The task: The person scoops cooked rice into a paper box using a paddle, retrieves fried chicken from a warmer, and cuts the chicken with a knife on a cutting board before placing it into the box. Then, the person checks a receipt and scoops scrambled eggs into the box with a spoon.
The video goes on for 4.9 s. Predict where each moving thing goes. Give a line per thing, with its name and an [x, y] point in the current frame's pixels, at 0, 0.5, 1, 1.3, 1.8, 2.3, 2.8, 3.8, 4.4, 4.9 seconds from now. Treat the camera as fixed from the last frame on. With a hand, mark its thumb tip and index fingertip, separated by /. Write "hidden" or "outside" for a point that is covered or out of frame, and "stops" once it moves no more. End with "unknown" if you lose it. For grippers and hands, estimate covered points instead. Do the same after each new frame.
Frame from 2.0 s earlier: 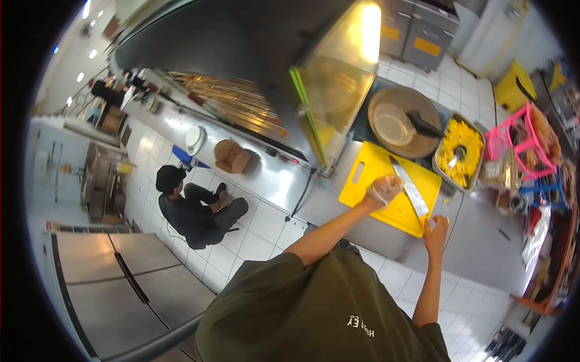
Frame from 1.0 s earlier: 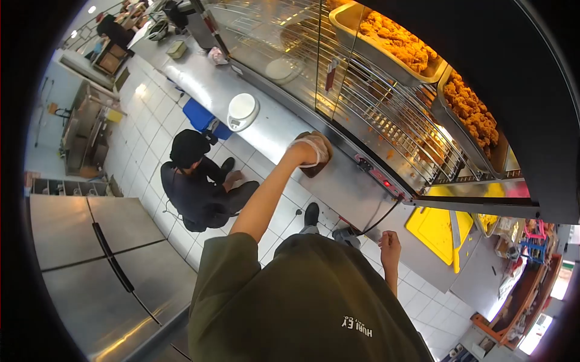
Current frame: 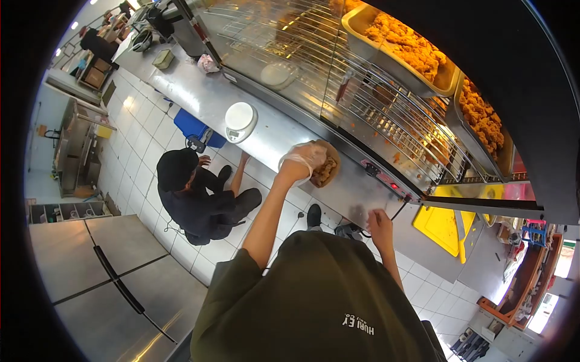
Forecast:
chopped fried chicken pieces: [324, 167] [335, 185] [358, 192] [361, 199] [362, 199] [363, 199] [364, 199] [364, 199] [364, 199] [361, 205]
brown paper box: [322, 164] [334, 182] [359, 188] [363, 195] [361, 194] [361, 194] [361, 194] [361, 194] [361, 194] [359, 200]
white paper receipt: hidden outside outside outside outside outside outside [493, 176] [494, 205] [508, 269]
sliding glass warmer door: [283, 52] [283, 52] [283, 52] [283, 52] [283, 52] [283, 52] [283, 52] [287, 48] [398, 122] [398, 122]
clear plastic glove: [303, 160] [278, 168] [239, 133] [266, 147] [323, 191] [310, 170] [299, 132] stops
left hand: [323, 159]/[320, 155] [290, 160]/[288, 155] [245, 121]/[234, 120] [271, 131]/[266, 127] [334, 184]/[331, 174] [307, 170]/[300, 157] [303, 134]/[295, 136] [376, 107]/[351, 88] [374, 170]/[368, 157] [345, 193]/[346, 185]
right hand: [369, 212]/[369, 214] [347, 187]/[344, 185] [371, 195]/[368, 189] [374, 200]/[374, 195] [329, 189]/[335, 184] [316, 171]/[317, 158] outside [500, 219]/[518, 177] [492, 237]/[518, 204] [507, 289]/[524, 266]

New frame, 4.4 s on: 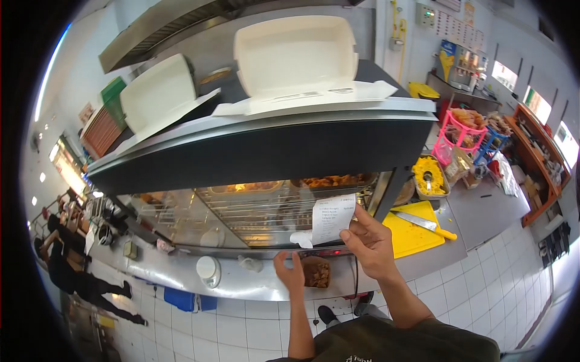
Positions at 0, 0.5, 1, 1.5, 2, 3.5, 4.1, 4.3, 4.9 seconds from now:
chopped fried chicken pieces: [316, 274] [321, 281] [415, 285] [482, 211] hidden hidden hidden hidden hidden
brown paper box: [315, 272] [317, 279] [400, 283] [473, 213] [492, 186] [481, 197] stops
white paper receipt: [331, 219] [424, 224] [510, 227] [533, 201] [525, 172] [526, 160] [523, 166] [521, 166] [498, 171]
left hand: [297, 255]/[289, 251] [304, 281]/[303, 277] [404, 281]/[398, 274] [479, 207]/[476, 205] [511, 173]/[506, 172] [535, 162]/[533, 161] [526, 168]/[525, 166] [524, 166]/[523, 163] [500, 177]/[499, 174]
right hand: [342, 237]/[346, 200] [440, 234]/[442, 204] [516, 232]/[515, 220] [535, 207]/[534, 206] [527, 177]/[528, 179] [522, 158]/[519, 155] [522, 157]/[519, 157] [518, 158]/[516, 159] [501, 166]/[498, 168]

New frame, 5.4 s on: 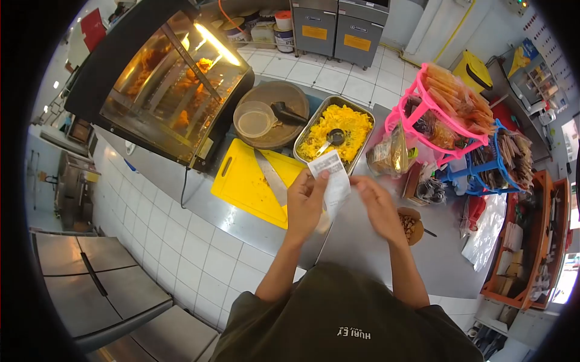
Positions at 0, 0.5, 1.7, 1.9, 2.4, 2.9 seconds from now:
white paper receipt: [331, 182] [308, 175] [295, 170] [295, 170] [294, 179] [320, 210]
metal serving spoon: [333, 140] [333, 140] [342, 117] [337, 134] [337, 142] [391, 204]
scoop of scrambled eggs: hidden hidden hidden hidden [332, 138] [393, 197]
left hand: [327, 174]/[332, 175] [293, 154]/[309, 147] [305, 160]/[303, 161] [305, 161]/[303, 161] [302, 167]/[301, 166] [321, 190]/[325, 187]
right hand: [355, 186]/[350, 181] [317, 185]/[316, 187] [343, 130]/[346, 126] [335, 147]/[336, 147] [347, 145]/[343, 149] [400, 219]/[394, 218]

